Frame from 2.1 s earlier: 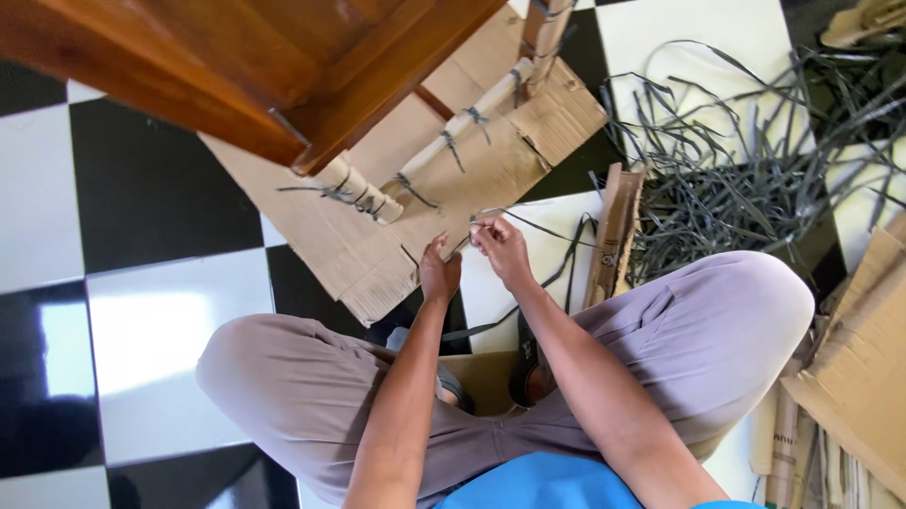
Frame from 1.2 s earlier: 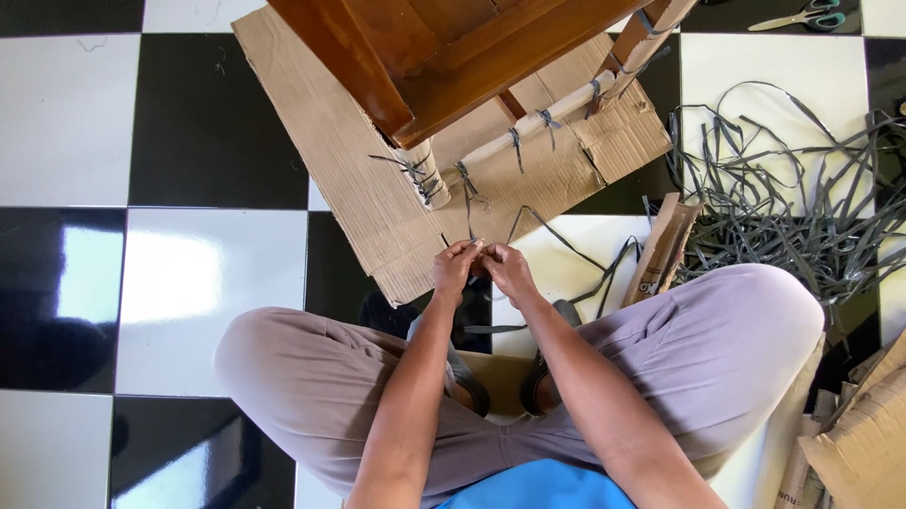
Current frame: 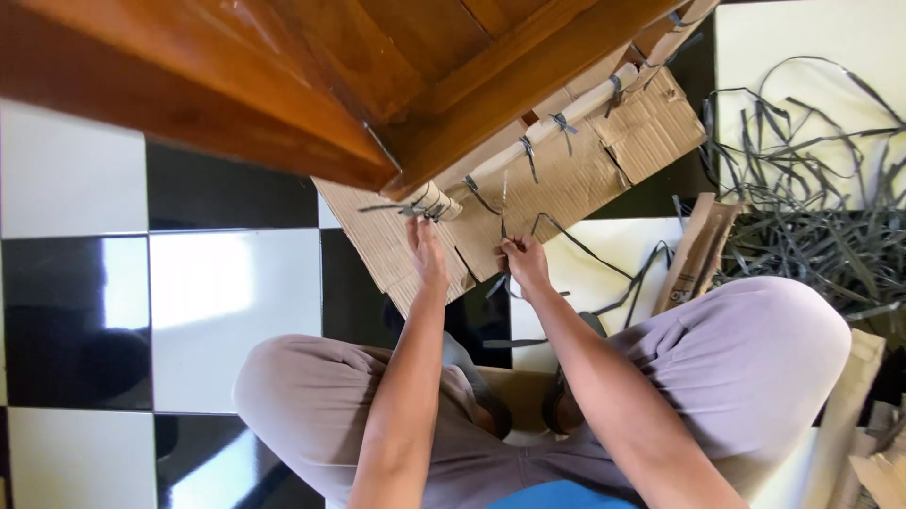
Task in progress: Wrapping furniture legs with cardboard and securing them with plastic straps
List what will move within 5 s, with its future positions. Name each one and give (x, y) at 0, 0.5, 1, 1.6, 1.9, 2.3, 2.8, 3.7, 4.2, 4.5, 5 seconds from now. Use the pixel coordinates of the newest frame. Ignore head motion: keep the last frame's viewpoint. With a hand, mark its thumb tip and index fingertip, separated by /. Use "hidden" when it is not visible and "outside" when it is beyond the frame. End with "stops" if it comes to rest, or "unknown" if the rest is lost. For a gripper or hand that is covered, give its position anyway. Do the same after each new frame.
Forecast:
short black plastic strap: (504, 238) (460, 218) (460, 220) (446, 232) (446, 246) (447, 255) (443, 251) (437, 247) stops
left hand: (424, 217)/(419, 212) (431, 230)/(424, 221) (423, 230)/(410, 226) (425, 253)/(421, 251) (443, 259)/(436, 259) (450, 254)/(451, 254) (450, 258)/(449, 259) (436, 260)/(433, 250) (437, 255)/(436, 257) (426, 246)/(432, 250) (402, 239)/(432, 243)
right hand: (504, 243)/(503, 242) (465, 225)/(465, 219) (476, 231)/(481, 221) (484, 253)/(486, 252) (466, 273)/(465, 271) (458, 287)/(454, 284) (452, 255)/(445, 250) (446, 258)/(432, 252) (445, 257)/(432, 254) (442, 252)/(440, 253) (441, 247)/(443, 250)

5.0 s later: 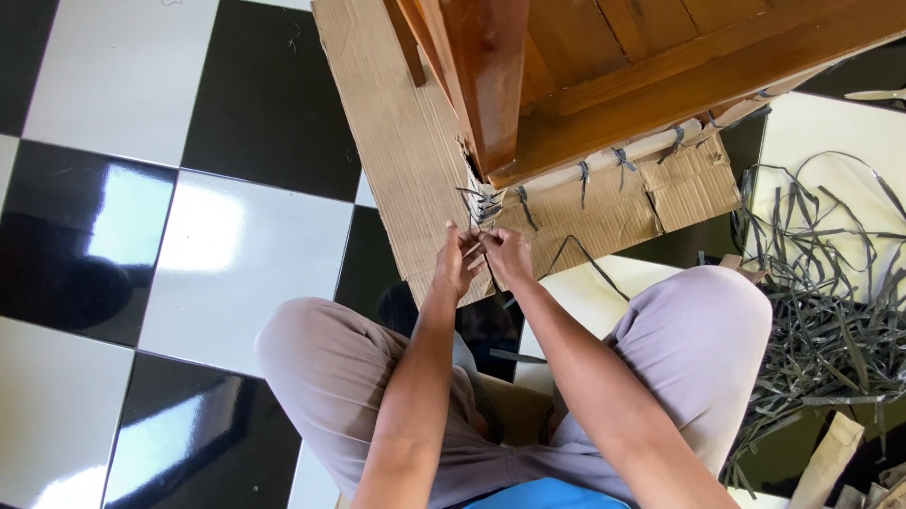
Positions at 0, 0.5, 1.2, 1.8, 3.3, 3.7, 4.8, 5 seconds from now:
left hand: (449, 222)/(475, 232) (477, 249)/(479, 239) (463, 233)/(463, 234) (457, 226)/(455, 227) (485, 242)/(481, 239) (485, 253)/(485, 241) (480, 226)/(477, 227) (479, 229)/(477, 228)
right hand: (482, 238)/(483, 242) (486, 244)/(483, 245) (496, 240)/(503, 234) (504, 249)/(493, 238) (481, 236)/(484, 232) (485, 231)/(483, 229) stops

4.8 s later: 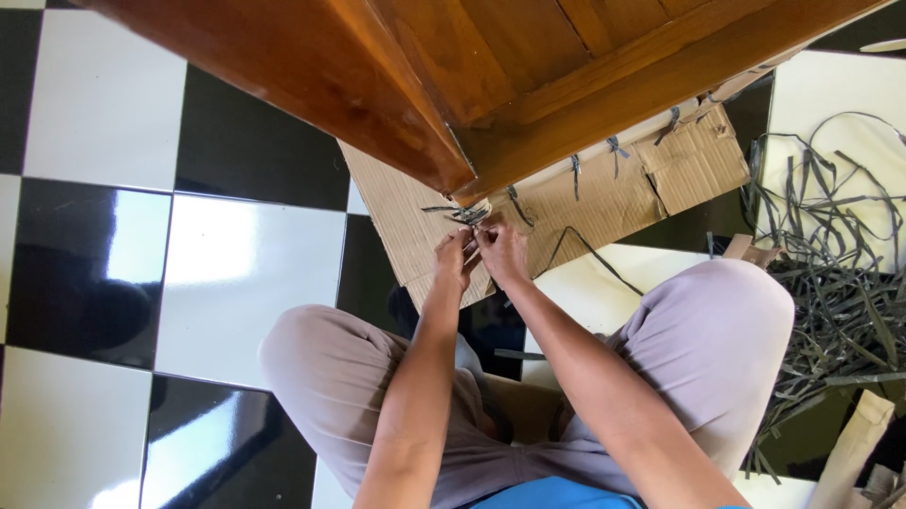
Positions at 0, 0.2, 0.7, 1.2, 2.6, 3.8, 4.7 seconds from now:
short black plastic strap: (473, 226) (474, 224) (474, 223) (472, 222) (488, 213) (480, 224) (473, 256)
long black plastic strap: (590, 250) (590, 250) (590, 250) (590, 250) (590, 250) (589, 249) (566, 241)
right hand: (479, 232)/(479, 229) (480, 234)/(476, 230) (481, 239)/(472, 233) (485, 237)/(474, 235) (479, 230)/(478, 226) (535, 225)/(532, 224) (531, 258)/(530, 249)

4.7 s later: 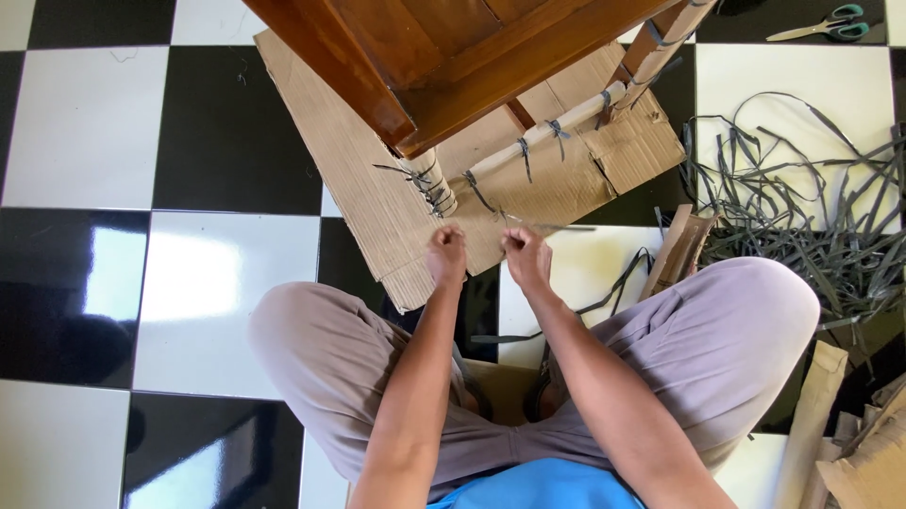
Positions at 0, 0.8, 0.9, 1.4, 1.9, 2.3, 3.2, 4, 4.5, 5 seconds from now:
varnished wooden chair: (460, 59) (460, 59) (471, 40) (475, 41) (477, 41) (467, 19) (448, 19) (445, 11) (457, 8) outside
flat brown cardboard sheet: (456, 158) (456, 158) (456, 158) (456, 158) (456, 158) (453, 153) (445, 161) (424, 158) (424, 158) (447, 144)
long black plastic strap: (538, 228) (522, 139) (511, 129) (504, 158) (508, 169) (559, 107) (636, 84) (528, 204) (532, 200) (584, 110)
left hand: (456, 231)/(457, 228) (336, 98)/(338, 67) (341, 97)/(349, 73) (343, 88)/(354, 81) (337, 61)/(365, 66) (366, 33)/(398, 36) (435, 79)/(432, 89) (315, 61)/(267, 38) (294, 57)/(296, 43) (323, 75)/(327, 77)
right hand: (505, 242)/(503, 235) (553, 94)/(556, 77) (535, 95)/(527, 98) (527, 103)/(539, 101) (525, 108)/(547, 100) (577, 30)/(612, 19) outside/(617, 24) (514, 147)/(556, 135) (527, 157)/(555, 153) (586, 91)/(619, 87)

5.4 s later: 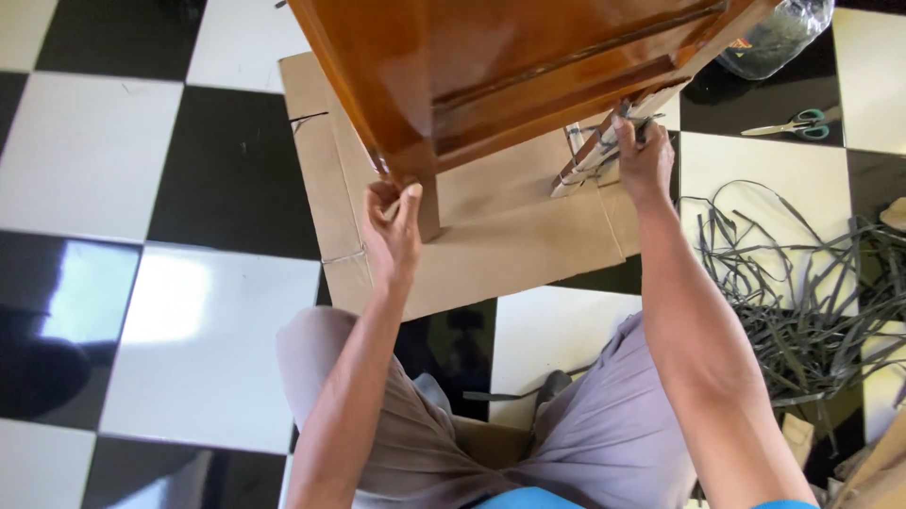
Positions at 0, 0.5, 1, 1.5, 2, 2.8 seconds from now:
varnished wooden chair: (488, 73) (477, 83) (469, 76) (456, 70) (454, 76) (444, 44)
flat brown cardboard sheet: (474, 191) (463, 202) (460, 200) stops
long black plastic strap: (623, 134) (618, 111) (518, 156) (568, 123) (562, 182) (581, 258)
left hand: (417, 183)/(404, 189) (462, 208)/(442, 201) (459, 203)/(445, 189) (491, 215)/(483, 176) (506, 217)/(506, 185) (578, 212)/(574, 223)
right hand: (612, 118)/(633, 143) (616, 119)/(628, 107) (535, 132)/(579, 84) (578, 99)/(593, 45) (586, 149)/(575, 135) (588, 229)/(600, 205)

